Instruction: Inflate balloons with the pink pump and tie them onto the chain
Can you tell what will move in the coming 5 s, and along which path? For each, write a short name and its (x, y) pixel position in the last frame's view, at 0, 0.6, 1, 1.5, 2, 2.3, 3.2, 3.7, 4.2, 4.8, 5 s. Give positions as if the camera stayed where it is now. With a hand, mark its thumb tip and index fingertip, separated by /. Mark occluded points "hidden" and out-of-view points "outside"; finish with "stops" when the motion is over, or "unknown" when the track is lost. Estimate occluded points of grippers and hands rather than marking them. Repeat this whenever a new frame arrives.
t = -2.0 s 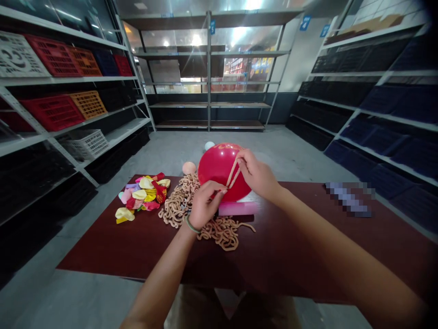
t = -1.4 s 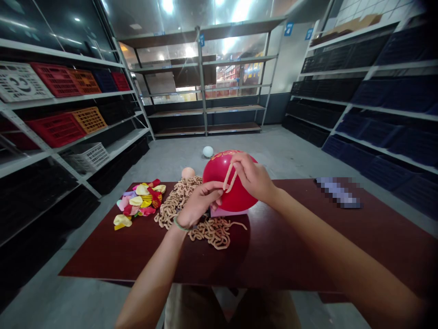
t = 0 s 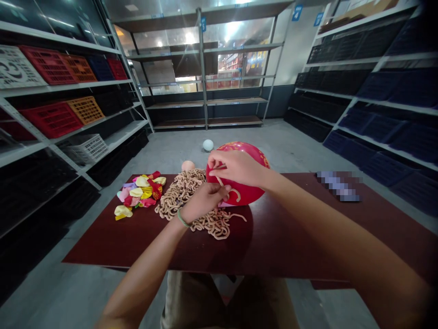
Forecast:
red balloon with gold print: (239, 173) (234, 170) (232, 170) (233, 171) (231, 171) (234, 171) (215, 169) (215, 171) (217, 172) (222, 167) (220, 151)
short beige rope piece: (226, 189) (212, 178) (216, 184) (213, 191) (214, 195) (211, 187) (212, 193) (212, 193) (212, 192) (215, 182) (211, 175)
left hand: (229, 186)/(226, 201) (212, 177)/(218, 190) (217, 184)/(220, 191) (218, 192)/(217, 189) (222, 196)/(218, 193) (217, 185)/(212, 186) (217, 190)/(216, 187) (217, 190)/(216, 186) (210, 187)/(209, 187) (213, 180)/(213, 182) (212, 176)/(211, 176)
right hand: (214, 169)/(214, 169) (226, 181)/(221, 182) (228, 179)/(224, 182) (227, 183)/(224, 186) (220, 184)/(219, 188) (220, 184)/(218, 186) (221, 183)/(219, 187) (225, 184)/(224, 188) (227, 184)/(226, 188) (232, 177)/(226, 176) (236, 173)/(237, 155)

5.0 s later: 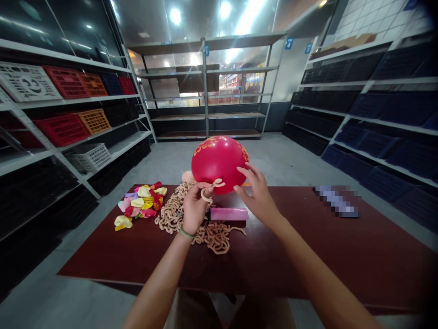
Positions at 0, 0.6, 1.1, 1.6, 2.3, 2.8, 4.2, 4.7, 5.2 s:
red balloon with gold print: (220, 164) (231, 160) (177, 163) stops
short beige rope piece: (212, 188) (227, 206) (229, 135) hidden hidden hidden hidden hidden hidden
red balloon with gold print: hidden hidden hidden hidden hidden hidden (195, 198) (190, 189) (181, 186)
pink hand pump: (227, 214) (227, 214) (227, 214) (227, 214) (227, 214) (227, 214) (218, 212) (218, 213) (221, 202)
left hand: (212, 189)/(211, 188) (230, 205)/(232, 204) (222, 169)/(217, 156) (185, 183)/(187, 180) (149, 195)/(150, 195) (154, 192)/(155, 195) (194, 190)/(196, 191) (186, 186)/(192, 183) (179, 186)/(179, 181)
right hand: (236, 187)/(237, 170) (241, 180)/(268, 161) (243, 153)/(248, 138) (227, 180)/(222, 177) (211, 213)/(209, 208) (211, 214)/(207, 209) (221, 222)/(218, 207) (223, 223)/(217, 208) (228, 211)/(225, 193)

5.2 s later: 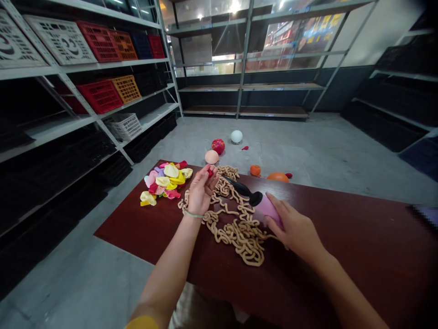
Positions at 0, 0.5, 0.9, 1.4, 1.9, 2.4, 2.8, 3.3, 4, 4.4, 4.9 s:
red balloon with gold print: (210, 173) (216, 175) (216, 178) (213, 175) (202, 185) (195, 186) (200, 185) (187, 172) (181, 168) (161, 174) (188, 176)
pink hand pump: (266, 207) (260, 210) (256, 210) (251, 211) (248, 212) (243, 214) (245, 214) (245, 217) (249, 217) (253, 218) (244, 216)
left hand: (208, 172)/(208, 166) (215, 175)/(213, 169) (221, 178)/(214, 173) (215, 177)/(222, 175) (207, 176)/(214, 184) (206, 175)/(211, 179) (207, 177)/(212, 182) (204, 175)/(209, 184) (202, 174)/(205, 182) (184, 169)/(186, 175) (200, 174)/(206, 183)
right hand: (268, 215)/(268, 192) (263, 218)/(261, 196) (258, 219)/(258, 197) (255, 222)/(254, 199) (253, 222)/(252, 199) (252, 223)/(251, 201) (253, 224)/(250, 202) (249, 225)/(249, 205) (252, 225)/(251, 206) (256, 227)/(253, 205) (248, 226)/(247, 206)

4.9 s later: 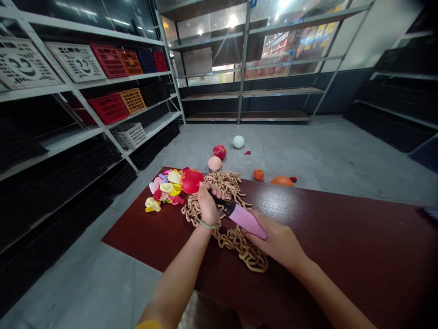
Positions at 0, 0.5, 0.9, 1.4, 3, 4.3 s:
red balloon with gold print: (192, 182) (186, 176) (165, 183) (171, 174) (197, 185) (179, 188)
pink hand pump: (245, 219) (249, 221) (259, 218) (261, 216) (270, 208) (276, 208)
left hand: (203, 180)/(209, 189) (206, 180)/(212, 191) (182, 176)/(189, 184) (198, 177)/(202, 186) (224, 184)/(232, 185) (209, 187)/(213, 194)
right hand: (252, 231)/(250, 211) (253, 231)/(252, 210) (264, 229)/(261, 208) (266, 227)/(264, 209) (280, 214)/(280, 202) (287, 213)/(285, 202)

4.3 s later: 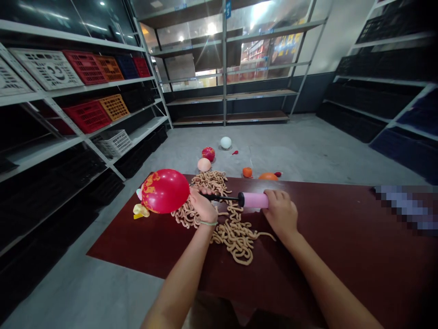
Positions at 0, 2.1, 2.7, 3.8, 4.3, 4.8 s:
red balloon with gold print: (166, 191) (158, 195) (161, 190) (153, 202) (150, 193) (168, 190)
pink hand pump: (257, 200) (260, 198) (273, 195) (259, 199) (264, 197) (247, 203)
left hand: (194, 187)/(199, 193) (190, 183)/(198, 188) (195, 181)/(201, 187) (186, 186)/(195, 190) (186, 182)/(194, 186) (205, 186)/(212, 192)
right hand: (267, 204)/(264, 194) (272, 202)/(267, 192) (283, 198)/(280, 188) (271, 202)/(266, 192) (275, 202)/(269, 191) (257, 210)/(250, 197)

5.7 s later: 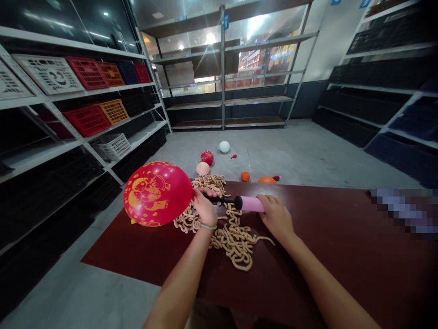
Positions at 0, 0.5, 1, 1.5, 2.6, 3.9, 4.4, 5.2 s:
red balloon with gold print: (158, 194) (167, 196) (153, 192) (162, 181) (159, 191) (143, 198) (165, 179) (166, 177)
pink hand pump: (253, 204) (247, 205) (262, 201) (245, 203) (261, 204) (265, 202) (248, 206) (257, 202)
left hand: (198, 187)/(203, 192) (203, 190)/(208, 195) (186, 186)/(191, 191) (192, 186)/(199, 191) (194, 187)/(199, 193) (190, 187)/(196, 192) (202, 189)/(207, 195) (200, 185)/(206, 191)
right hand: (264, 209)/(258, 197) (261, 211)/(253, 196) (272, 206)/(267, 194) (257, 209)/(250, 196) (274, 207)/(270, 198) (275, 206)/(270, 196) (259, 212)/(253, 200) (269, 207)/(264, 197)

